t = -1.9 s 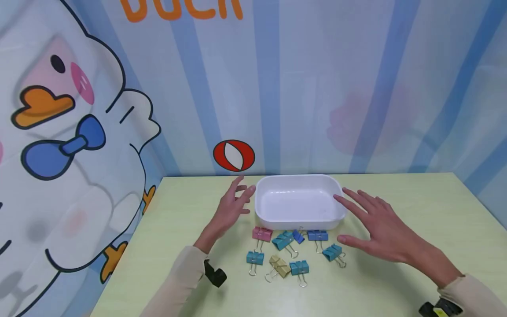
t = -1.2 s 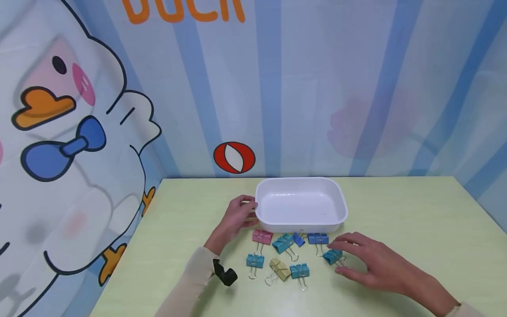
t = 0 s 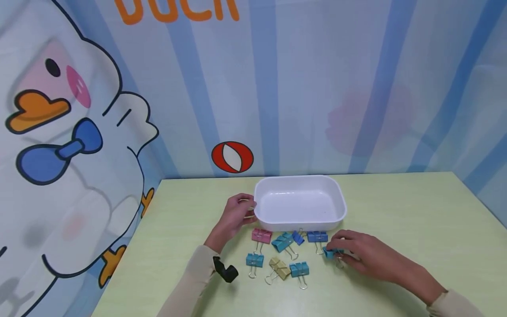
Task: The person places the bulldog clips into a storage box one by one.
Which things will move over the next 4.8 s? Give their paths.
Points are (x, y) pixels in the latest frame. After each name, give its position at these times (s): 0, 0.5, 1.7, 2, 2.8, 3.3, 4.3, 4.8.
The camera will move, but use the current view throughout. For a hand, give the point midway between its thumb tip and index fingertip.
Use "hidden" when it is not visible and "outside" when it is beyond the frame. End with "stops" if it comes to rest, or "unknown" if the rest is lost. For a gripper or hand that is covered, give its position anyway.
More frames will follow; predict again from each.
teal bulldog clip: (331, 252) (318, 208) (298, 206) stops
large blue bulldog clip: (317, 237) (317, 237) (317, 237) (317, 237) (316, 238) (317, 240) (318, 218) (316, 180)
right hand: (326, 248) (311, 207) (306, 206) (308, 223) (314, 237) (314, 236) (315, 219) (314, 183)

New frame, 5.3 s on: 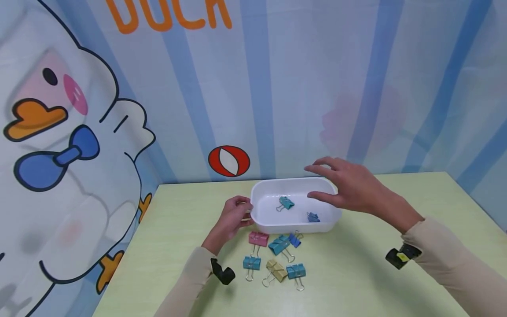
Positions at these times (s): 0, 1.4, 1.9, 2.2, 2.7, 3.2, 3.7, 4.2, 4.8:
teal bulldog clip: (296, 271) (296, 272) (296, 271) (297, 263) (295, 239) (290, 193) (302, 214) stops
right hand: (304, 183) (290, 266) (292, 264) (295, 258) (294, 236) (288, 196) (284, 182) (282, 209) (277, 263)

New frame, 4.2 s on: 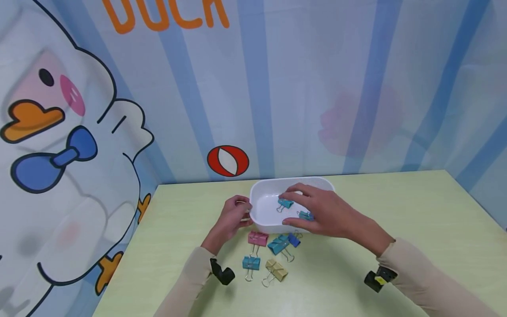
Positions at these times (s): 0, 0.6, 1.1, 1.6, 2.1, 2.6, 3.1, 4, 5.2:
yellow bulldog clip: (276, 269) (276, 269) (276, 269) (275, 268) (276, 266) (278, 245) (277, 209) (291, 215) (291, 215)
right hand: (281, 209) (276, 263) (275, 267) (277, 265) (277, 260) (280, 242) (279, 210) (277, 198) (274, 245)

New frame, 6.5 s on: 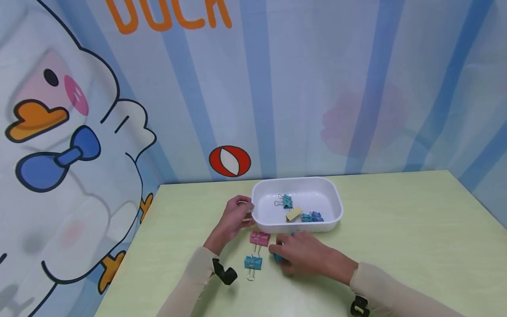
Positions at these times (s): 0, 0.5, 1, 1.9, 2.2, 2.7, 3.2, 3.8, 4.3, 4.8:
teal bulldog clip: (279, 256) (277, 238) (274, 194) (293, 212) stops
right hand: (275, 252) (271, 233) (267, 194) (271, 206) (282, 226) (292, 244) (292, 242) (292, 239) (293, 240) (287, 234)

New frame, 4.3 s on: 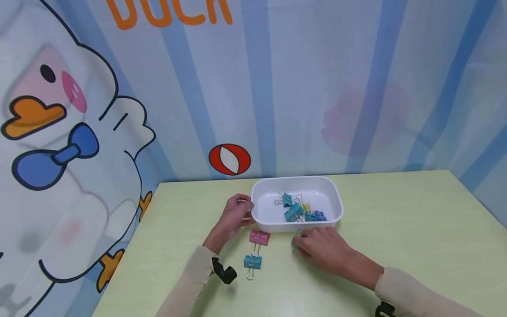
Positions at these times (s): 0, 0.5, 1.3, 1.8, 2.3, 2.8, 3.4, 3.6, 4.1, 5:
small blue bulldog clip: (294, 240) (286, 232) (265, 214) stops
teal bulldog clip: (253, 262) (253, 262) (253, 262) (253, 262) (253, 262) (252, 262) (252, 262) (252, 263) (254, 263) (265, 217)
right hand: (293, 240) (287, 234) (273, 189) (269, 212) (257, 244) (255, 260) (254, 258) (255, 257) (258, 256) (269, 217)

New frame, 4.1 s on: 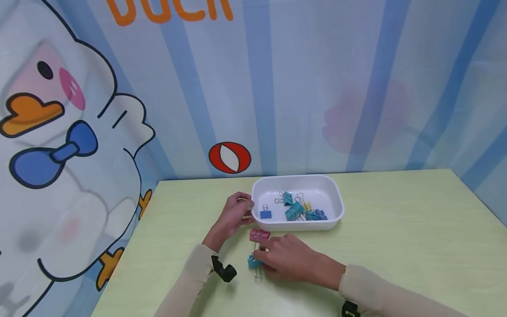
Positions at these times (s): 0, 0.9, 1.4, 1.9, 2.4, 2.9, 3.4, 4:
teal bulldog clip: (254, 262) (265, 216) (274, 188) (279, 210) stops
right hand: (259, 255) (269, 216) (275, 190) (272, 191) (266, 220) (263, 238) (265, 235) (263, 234)

